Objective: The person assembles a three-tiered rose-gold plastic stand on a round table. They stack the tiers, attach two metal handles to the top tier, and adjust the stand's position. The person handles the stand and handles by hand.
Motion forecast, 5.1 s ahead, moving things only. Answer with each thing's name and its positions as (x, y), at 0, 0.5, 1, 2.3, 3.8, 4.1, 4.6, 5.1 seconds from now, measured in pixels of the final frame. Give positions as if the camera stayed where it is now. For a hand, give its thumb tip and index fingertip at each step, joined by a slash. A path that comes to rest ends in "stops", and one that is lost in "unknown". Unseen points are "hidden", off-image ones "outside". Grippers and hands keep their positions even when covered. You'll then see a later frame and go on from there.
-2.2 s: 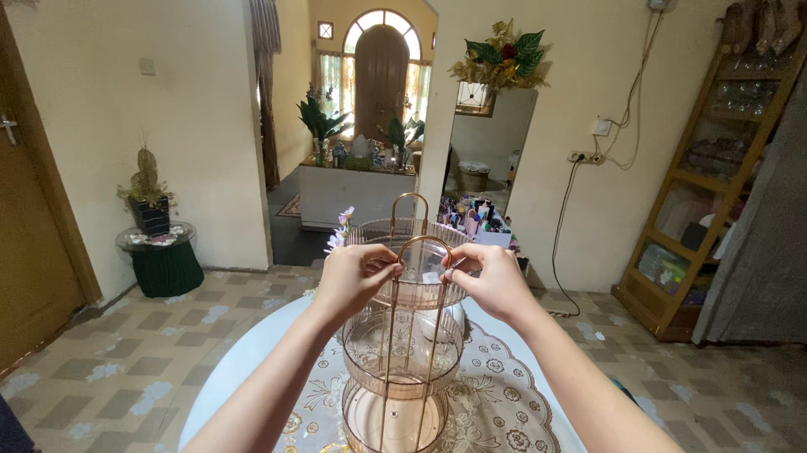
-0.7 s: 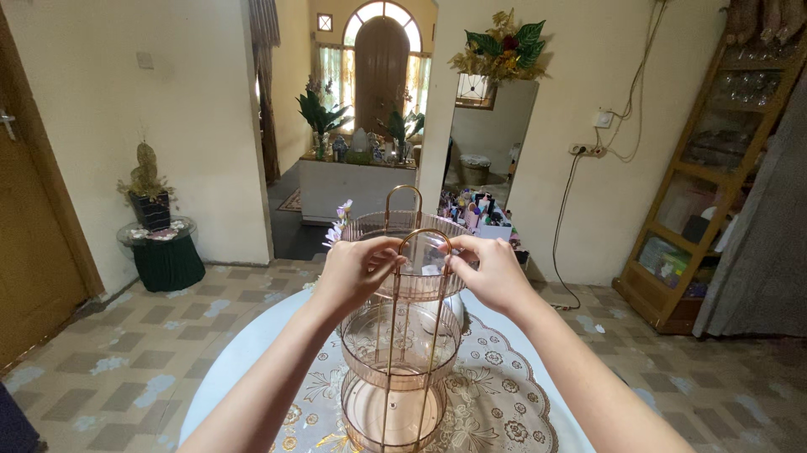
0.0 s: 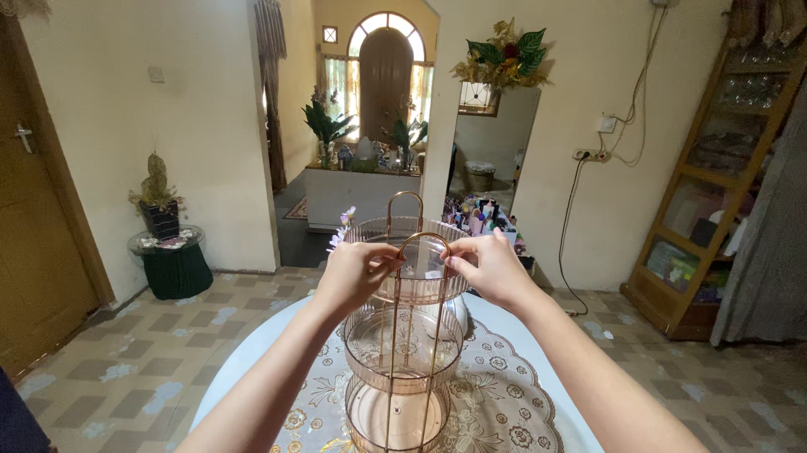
left hand: (398, 262)/(402, 254) (398, 263)/(399, 256) (397, 264)/(398, 257) (402, 270)/(412, 227) (401, 260)/(403, 247) (400, 270)/(415, 234) stops
right hand: (454, 260)/(446, 261) (450, 259)/(447, 259) (450, 262)/(446, 261) (450, 259)/(447, 252) (447, 260)/(447, 256) (444, 260)/(439, 238) (444, 278)/(429, 233) (442, 274)/(430, 233)

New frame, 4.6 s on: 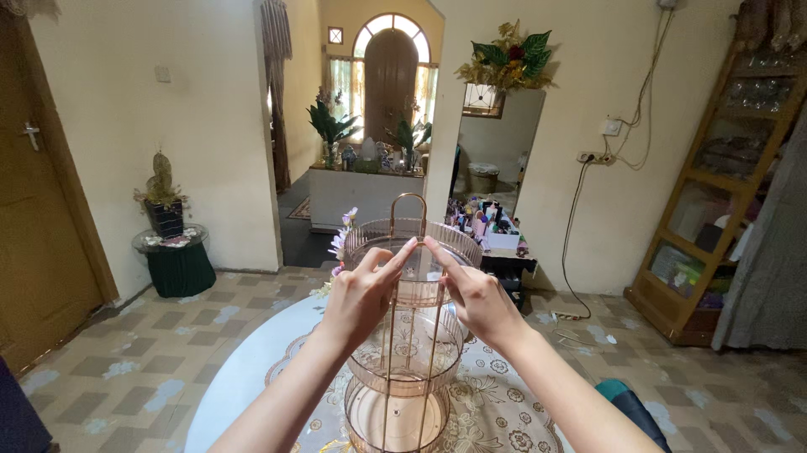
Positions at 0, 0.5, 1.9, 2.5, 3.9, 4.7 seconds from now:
left hand: (392, 276)/(413, 239) (395, 274)/(413, 239) (376, 283)/(412, 240) (375, 304)/(391, 256) (371, 296)/(392, 272) (339, 241)/(328, 223)
right hand: (444, 283)/(429, 238) (442, 279)/(430, 238) (462, 291)/(432, 241) (465, 286)/(451, 239) (463, 249)/(468, 252) (517, 236)/(504, 235)

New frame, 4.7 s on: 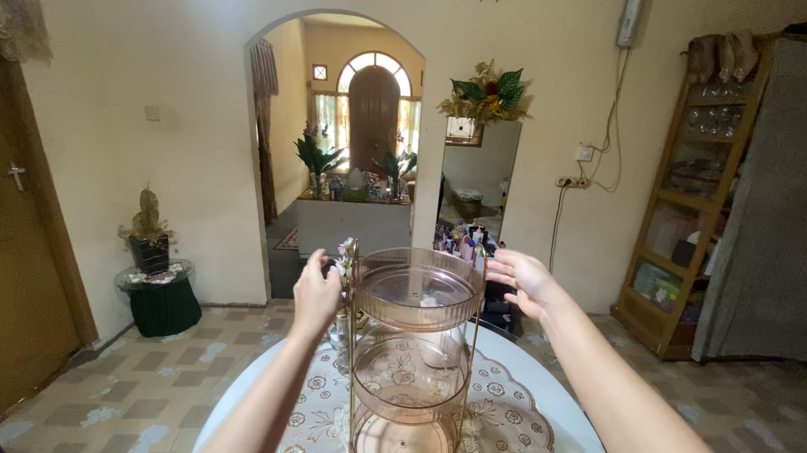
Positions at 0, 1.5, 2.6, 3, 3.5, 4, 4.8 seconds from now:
left hand: (332, 266)/(321, 249) (340, 230)/(344, 240) (351, 248)/(336, 230) (350, 256)/(355, 233) (355, 250)/(359, 230) (340, 233)/(371, 192) (329, 230)/(365, 182)
right hand: (502, 255)/(491, 255) (476, 237)/(470, 243) (467, 243)/(470, 233) (473, 264)/(463, 246) (466, 251)/(456, 231) (468, 234)/(446, 204) (472, 235)/(455, 194)

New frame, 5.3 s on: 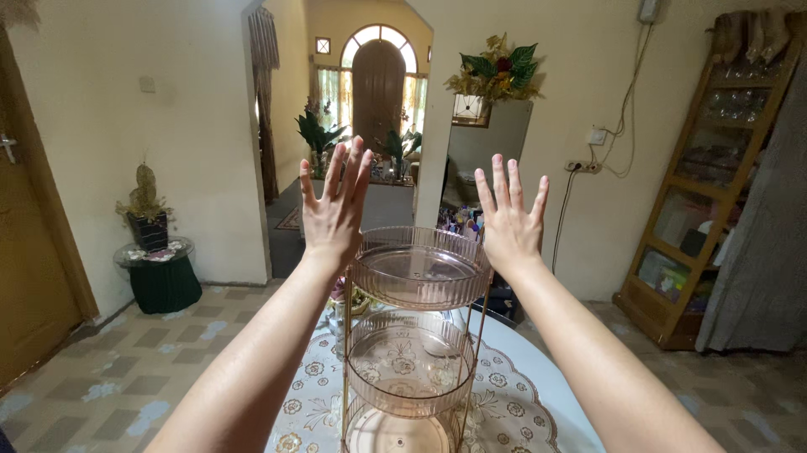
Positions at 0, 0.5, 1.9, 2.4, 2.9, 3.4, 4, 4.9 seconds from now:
three-tiered rose-gold stand: (411, 352) (409, 349) (413, 372) (413, 372) (418, 377) (420, 370) (411, 372) (413, 363)
left hand: (330, 211)/(363, 150) (339, 215)/(355, 160) (415, 336)/(399, 271) (403, 329)/(399, 268) (436, 354)/(418, 295) (366, 322)/(346, 273) (404, 341)/(410, 301) (400, 325)/(392, 275)
right hand: (497, 217)/(481, 168) (493, 218)/(487, 182) (462, 310)/(468, 259) (445, 302)/(438, 252) (482, 301)/(481, 268) (461, 315)/(456, 285) (478, 280)/(452, 254) (527, 272)/(513, 266)

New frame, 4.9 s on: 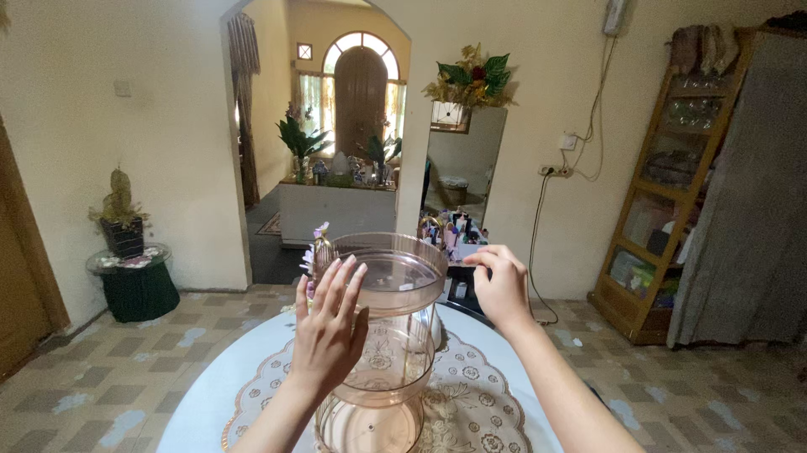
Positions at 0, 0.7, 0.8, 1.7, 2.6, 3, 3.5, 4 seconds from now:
left hand: (365, 312)/(357, 267) (359, 300)/(357, 278) (356, 298)/(353, 278) (388, 285)/(392, 263) (360, 290)/(387, 265) (344, 286)/(353, 256) (328, 274)/(326, 262) (368, 275)/(378, 246)
right hand: (480, 265)/(469, 260) (441, 246)/(450, 235) (440, 246)/(443, 237) (433, 256)/(423, 262) (450, 263)/(442, 267) (471, 260)/(462, 265) (455, 260)/(453, 252) (407, 270)/(405, 266)

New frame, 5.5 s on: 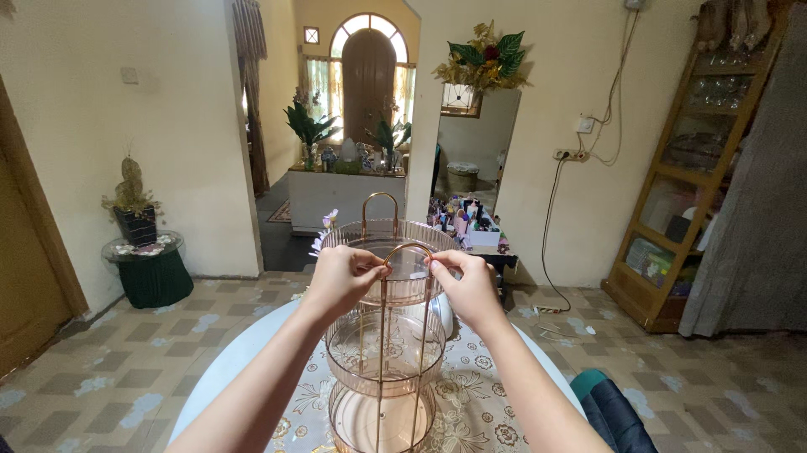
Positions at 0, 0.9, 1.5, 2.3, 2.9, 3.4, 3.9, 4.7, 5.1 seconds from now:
three-tiered rose-gold stand: (385, 337) (389, 333) (389, 334) (389, 336) (390, 338) (389, 341) (386, 337) (386, 336) (389, 321)
left hand: (388, 268)/(386, 263) (390, 279)/(395, 275) (316, 281)/(319, 247) (357, 298)/(358, 266) (361, 303)/(369, 274) (379, 266)/(379, 261) (389, 274)/(385, 276) (369, 316)/(353, 302) (375, 350)/(372, 351)
right hand: (433, 264)/(432, 258) (457, 238)/(467, 232) (429, 265)/(426, 259) (425, 262)/(426, 257) (390, 260)/(390, 252) (394, 255)/(394, 250) (409, 253)/(408, 249) (429, 266)/(424, 265) (423, 237)/(418, 248)

